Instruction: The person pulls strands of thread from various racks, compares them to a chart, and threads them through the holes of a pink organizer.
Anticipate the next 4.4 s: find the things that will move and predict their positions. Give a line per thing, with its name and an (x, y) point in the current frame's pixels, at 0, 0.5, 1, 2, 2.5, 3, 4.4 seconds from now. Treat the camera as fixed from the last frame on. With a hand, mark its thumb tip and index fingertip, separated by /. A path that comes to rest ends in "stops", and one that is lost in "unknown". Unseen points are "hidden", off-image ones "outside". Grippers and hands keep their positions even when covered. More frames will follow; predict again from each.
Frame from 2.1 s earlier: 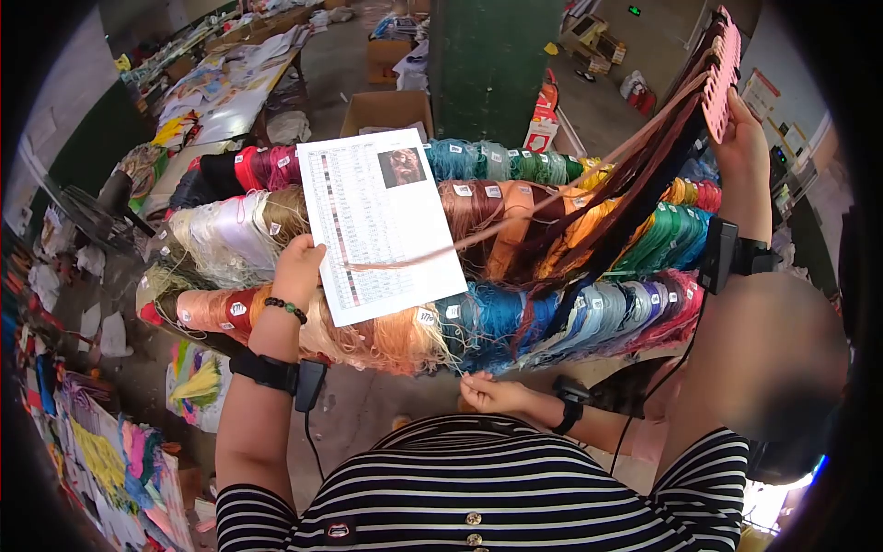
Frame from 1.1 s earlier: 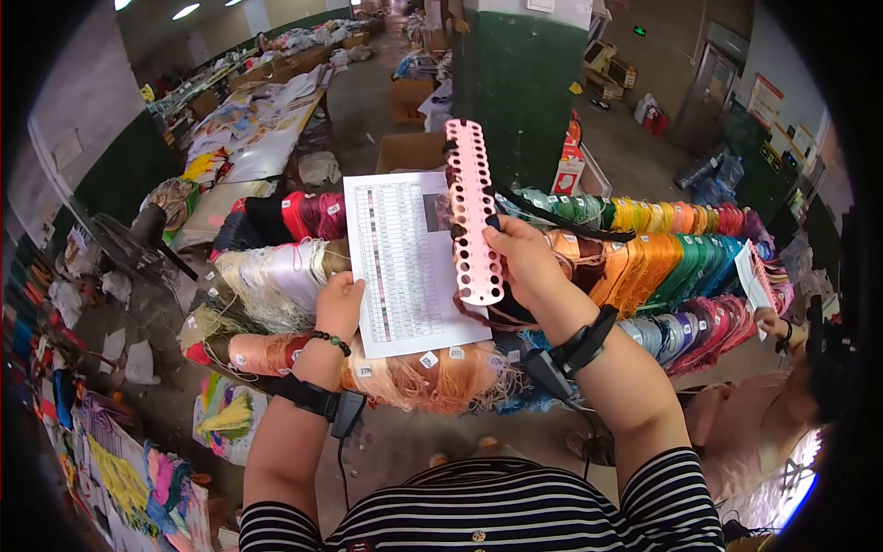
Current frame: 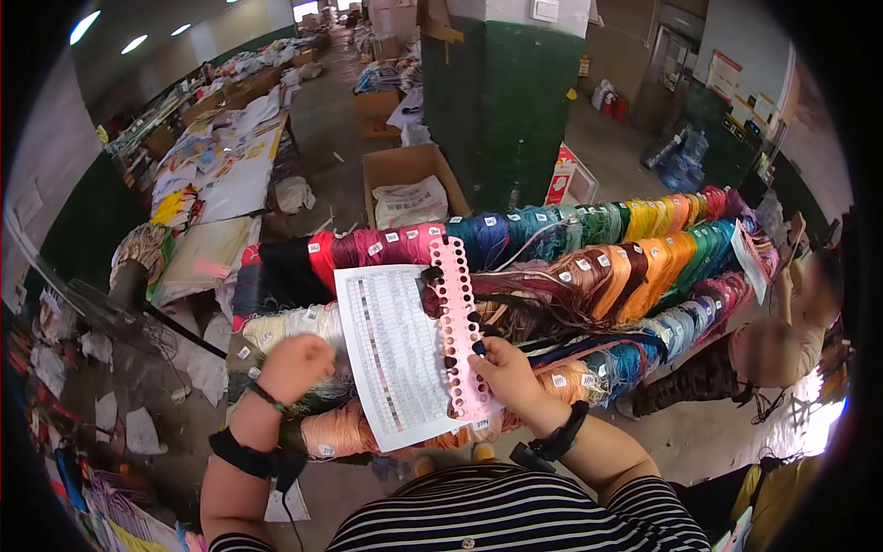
pink thread organizer: (459, 328) (458, 324) (458, 325) (457, 324) (458, 323) (457, 325) (490, 341)
left hand: (328, 355)/(328, 359) (352, 232)/(353, 231) (334, 244)/(330, 248) (349, 237)/(344, 240) (329, 228)/(333, 234) (340, 224)/(337, 228) (448, 396)/(450, 392)
right hand: (470, 360)/(471, 354) (473, 360)/(470, 353) (473, 360)/(471, 350) (474, 360)/(473, 352) (473, 358)/(473, 350) (474, 359)/(475, 355) (560, 365)/(555, 361)

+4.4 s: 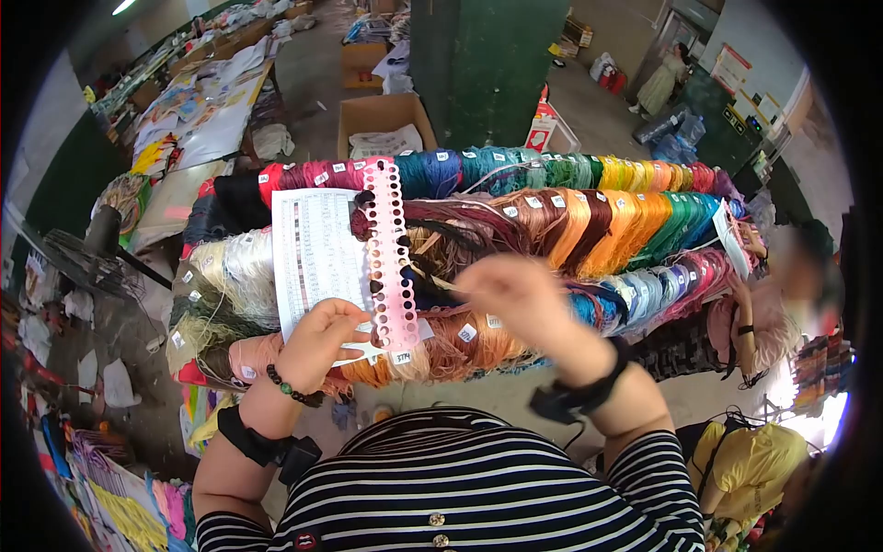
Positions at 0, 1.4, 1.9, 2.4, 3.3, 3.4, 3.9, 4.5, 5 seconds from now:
printed paper color chart: (320, 259) (320, 259) (320, 259) (320, 259) (323, 280) (324, 280) (320, 279) (312, 276) (306, 277)
thin magenta thread strand: hidden (395, 303) (322, 320) (313, 329) (328, 327) stops
left hand: (357, 317)/(363, 315) (391, 311)/(389, 286) (173, 312)/(184, 290) (225, 316)/(227, 309) (290, 291)/(297, 281) (290, 291)/(295, 280) (286, 292)/(292, 280) (283, 287)/(291, 280) (274, 284)/(281, 278)
right hand: (470, 289)/(467, 284) (407, 304)/(401, 301) (401, 315)/(398, 306) (413, 290)/(428, 276) (402, 296)/(416, 274) (400, 299)/(414, 276) (484, 252)/(497, 238) (609, 233)/(608, 230) (614, 219)/(614, 221)

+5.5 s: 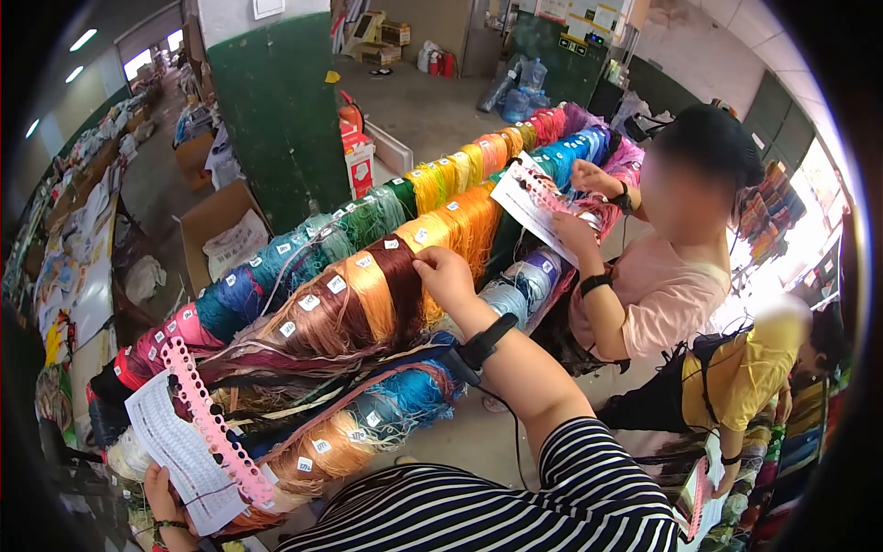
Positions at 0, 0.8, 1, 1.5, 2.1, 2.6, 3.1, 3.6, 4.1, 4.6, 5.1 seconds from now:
dark brown thread strands: hidden hidden (420, 281) (426, 268) (422, 273) (429, 272) (421, 262) (501, 321) hidden hidden hidden
left hand: (163, 467)/(167, 460) (254, 332)/(265, 319) (391, 294)/(391, 294) (421, 262)/(425, 269) (415, 269)/(417, 272) (423, 272)/(427, 278) (420, 256)/(416, 225) (410, 267)/(403, 232) (405, 276)/(401, 231) (399, 274)/(398, 233) (399, 270)/(399, 232)
right hand: (419, 261)/(422, 256) (425, 263)/(419, 273) (429, 261)/(422, 268) (433, 259)/(426, 267) (432, 270)/(425, 269) (435, 270)/(428, 270) (427, 266)/(427, 269) (572, 348)/(566, 351) (602, 454)/(601, 458) (441, 251)/(441, 259) (417, 263)/(415, 265)

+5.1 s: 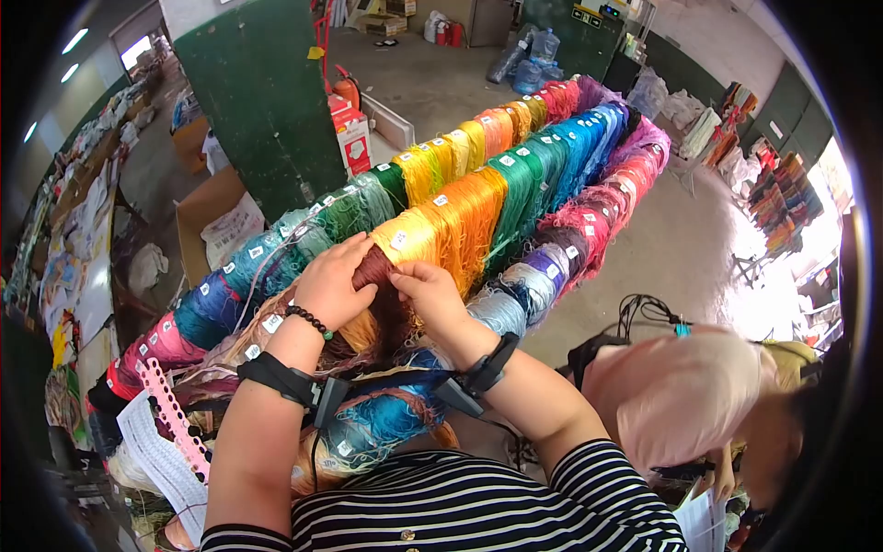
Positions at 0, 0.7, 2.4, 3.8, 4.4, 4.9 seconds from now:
dark brown thread strands: hidden hidden hidden hidden (421, 297) (445, 309)
right hand: (394, 275)/(391, 276) (404, 270)/(396, 274) (393, 280)/(393, 278) (392, 277)/(394, 278) (402, 263)/(401, 266) (430, 279)/(429, 286)

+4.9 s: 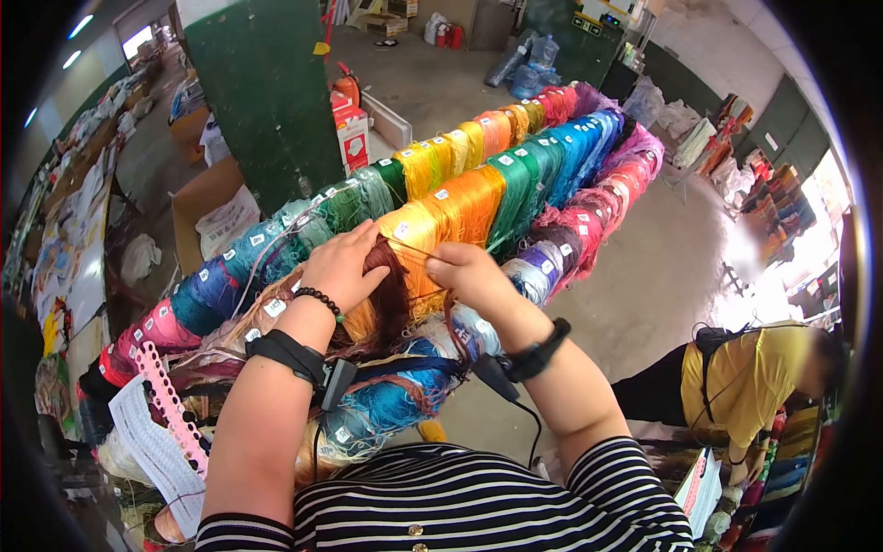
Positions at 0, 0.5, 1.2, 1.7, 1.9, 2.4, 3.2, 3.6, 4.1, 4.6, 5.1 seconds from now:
pink thread organizer: (172, 408) (172, 408) (172, 408) (172, 408) (172, 408) (172, 408) (172, 408) (172, 408) (186, 420) (191, 414) (192, 416)
dark brown thread strands: (446, 297) (642, 369) (393, 442) (337, 466) (482, 405) (708, 421) (269, 505) (231, 501) (218, 504) (232, 502) (231, 498)
left hand: (381, 269)/(374, 225) (382, 271)/(373, 226) (395, 470)/(425, 419) (333, 465)/(344, 461) (368, 436)/(380, 439) (397, 441)/(402, 410) (264, 502)/(279, 505) (188, 514)/(201, 505) (198, 509)/(206, 500) (219, 503)/(212, 485) (229, 501)/(218, 483)
right hand: (432, 267)/(431, 274) (740, 366)/(740, 368) (402, 441)/(399, 439) (344, 483)/(352, 489) (757, 531)/outside unknown

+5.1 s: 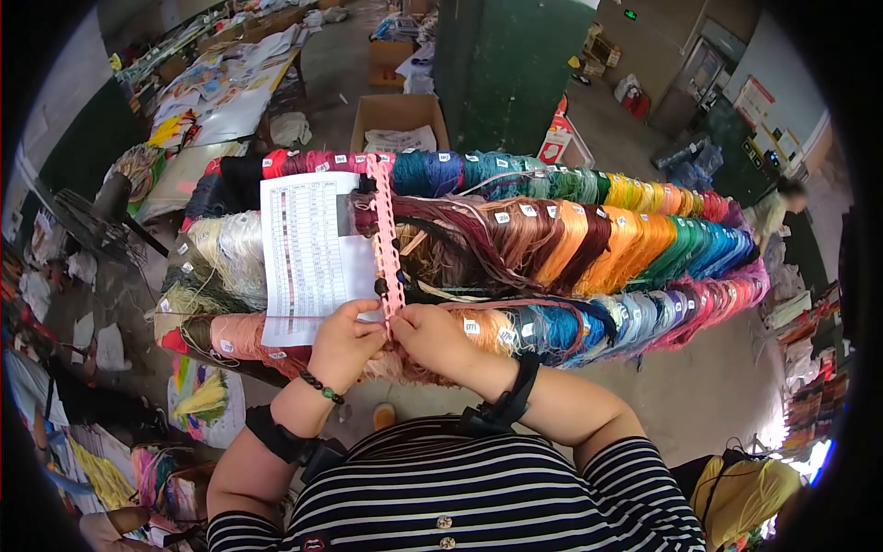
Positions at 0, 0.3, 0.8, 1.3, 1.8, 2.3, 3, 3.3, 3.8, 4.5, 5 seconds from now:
pink thread organizer: (386, 244) (383, 243) (376, 253) (375, 255) (377, 255) (377, 255) (377, 255) (378, 255) (385, 267) (474, 242) (457, 249)
thin magenta thread strand: (292, 316) (292, 316) (292, 316) (292, 316) (292, 316) (292, 316) (292, 316) (292, 316) (292, 316) (292, 316) (318, 319)
dark brown thread strands: (388, 331) (380, 327) (362, 326) (350, 327) (341, 325) (341, 325) (334, 340) (380, 339) (391, 339) (359, 345) hidden
left hand: (383, 332)/(378, 312) (374, 332)/(366, 310) (348, 332)/(339, 314) (316, 319)/(320, 301) (313, 339)/(305, 301) (318, 331)/(315, 298) (327, 350)/(320, 295) (373, 339)/(367, 293) (393, 356)/(384, 296) (178, 378)/(183, 363) (217, 288)/(218, 279)
right hand: (393, 319)/(396, 334) (385, 320)/(391, 335) (386, 323)/(389, 327) (394, 326)/(393, 321) (395, 326)/(393, 320) (396, 327)/(394, 321) (394, 326)/(392, 320) (399, 319)/(394, 315) (415, 307)/(416, 302) (482, 275)/(486, 287) (492, 266)/(497, 266)

